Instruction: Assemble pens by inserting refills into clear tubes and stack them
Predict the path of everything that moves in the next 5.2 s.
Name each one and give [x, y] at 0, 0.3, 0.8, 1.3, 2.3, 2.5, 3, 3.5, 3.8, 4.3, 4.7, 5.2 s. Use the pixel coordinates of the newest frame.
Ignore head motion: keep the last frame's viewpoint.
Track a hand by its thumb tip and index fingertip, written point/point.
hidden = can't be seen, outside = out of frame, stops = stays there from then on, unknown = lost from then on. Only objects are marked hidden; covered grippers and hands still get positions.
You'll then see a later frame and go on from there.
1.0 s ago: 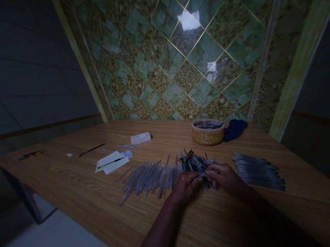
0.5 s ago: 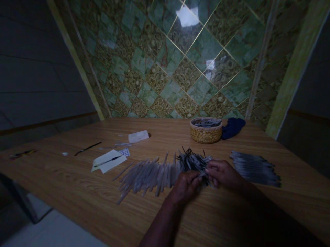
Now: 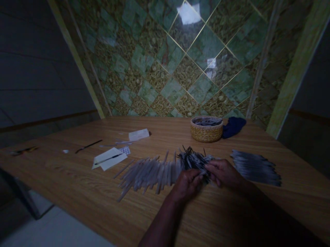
clear pen with black refill: [202, 172] [202, 173] [203, 172] [204, 173] [204, 170] [205, 171] [210, 175] [215, 178] [248, 160] [241, 165] [228, 179] [230, 179]
left hand: [203, 177]/[205, 181] [203, 177]/[206, 181] [203, 177]/[206, 179] [205, 177]/[208, 179] [201, 175]/[203, 175] [202, 175]/[204, 176] [208, 181]/[210, 182] [211, 183]/[211, 187] [200, 174]/[201, 180] [194, 171]/[195, 174] [199, 183]/[198, 185] [205, 180]/[204, 181]
right hand: [205, 166]/[211, 176] [205, 168]/[211, 176] [204, 167]/[212, 178] [205, 168]/[213, 176] [210, 160]/[215, 171] [211, 159]/[215, 170] [215, 171]/[216, 175] [228, 175]/[225, 177] [256, 162]/[252, 164] [251, 170]/[245, 170] [232, 184]/[227, 184] [239, 193]/[234, 185]

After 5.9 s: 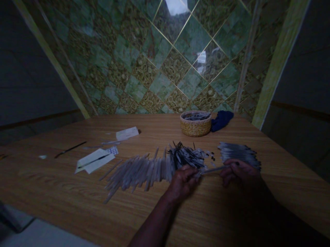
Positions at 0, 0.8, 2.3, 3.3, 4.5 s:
clear pen with black refill: [214, 169] [212, 179] [204, 179] [202, 180] [200, 181]
left hand: [201, 179]/[201, 178] [200, 186]/[202, 187] [204, 189]/[201, 190] [206, 190]/[207, 192] [202, 191]/[205, 191]
right hand: [231, 163]/[225, 165] [222, 171]/[219, 174] [205, 169]/[204, 174] [202, 172]/[202, 176] [199, 174]/[200, 178]

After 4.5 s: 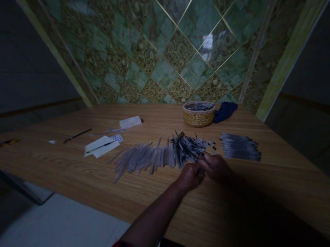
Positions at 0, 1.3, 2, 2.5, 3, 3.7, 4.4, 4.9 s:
clear pen with black refill: [201, 167] [204, 165] [207, 159] [208, 163] [232, 147] [231, 147] hidden hidden
left hand: [202, 176]/[205, 176] [204, 175]/[202, 177] [207, 168]/[202, 168] [207, 168]/[203, 171] [191, 156]/[193, 156] [170, 155]/[171, 157] [174, 159]/[172, 162] [175, 162]/[175, 160]
right hand: [200, 160]/[200, 164] [203, 157]/[204, 161] [211, 147]/[210, 152] [213, 161]/[209, 161] [235, 148]/[231, 150] [229, 149]/[226, 151] [195, 174]/[195, 179] [195, 176]/[195, 182]

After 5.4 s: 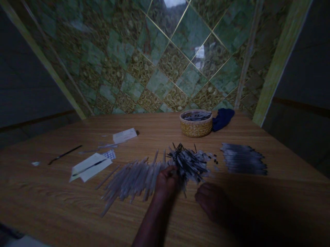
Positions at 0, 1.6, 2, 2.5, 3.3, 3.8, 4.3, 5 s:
clear pen tube: hidden [184, 174] [178, 180] [175, 182] [169, 181] [176, 180] [183, 184] [187, 188]
thin black pen refill: hidden hidden hidden [200, 169] [197, 168] [198, 166] [207, 155] [201, 164]
right hand: [199, 201]/[199, 206] [203, 187]/[199, 191] [203, 179]/[201, 179] [206, 175]/[204, 176] [200, 169]/[199, 170] [196, 166]/[197, 166] [204, 155]/[206, 159] [198, 163]/[201, 167]

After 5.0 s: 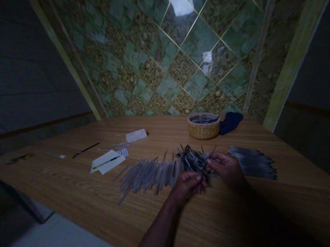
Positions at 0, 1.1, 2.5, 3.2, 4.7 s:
clear pen tube: [195, 182] [192, 178] [198, 179] [197, 176] [180, 176]
small clear pen tip: hidden [210, 164] [208, 173] [207, 169] [190, 190]
left hand: [201, 175]/[207, 182] [197, 173]/[202, 175] [203, 178]/[207, 186] [200, 175]/[203, 181] [167, 157]/[175, 161]
right hand: [206, 159]/[209, 164] [213, 173]/[210, 173] [209, 174]/[207, 174] [208, 170]/[208, 169] [189, 192]/[193, 190]

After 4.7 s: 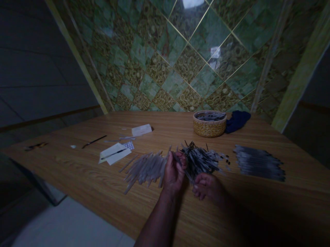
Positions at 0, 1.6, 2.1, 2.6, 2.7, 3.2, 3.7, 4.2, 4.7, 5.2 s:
clear pen tube: [184, 170] [185, 174] [184, 174] [186, 169] [185, 168] [189, 171] [193, 172] [197, 175] stops
left hand: [173, 151]/[180, 155] [173, 155]/[176, 166] [172, 155]/[177, 164] [182, 153]/[185, 154] [182, 153]/[184, 153] [192, 158]/[195, 159] [202, 167]/[204, 170] [206, 171]/[207, 175] [207, 173]/[209, 178] [208, 174]/[208, 180]
right hand: [193, 186]/[196, 185] [194, 186]/[196, 189] [193, 183]/[193, 186] [203, 171]/[200, 171] [211, 167]/[206, 167] [215, 171]/[211, 172] [211, 165]/[212, 165] [211, 165]/[211, 164] [210, 167]/[209, 165] [209, 169]/[209, 168]

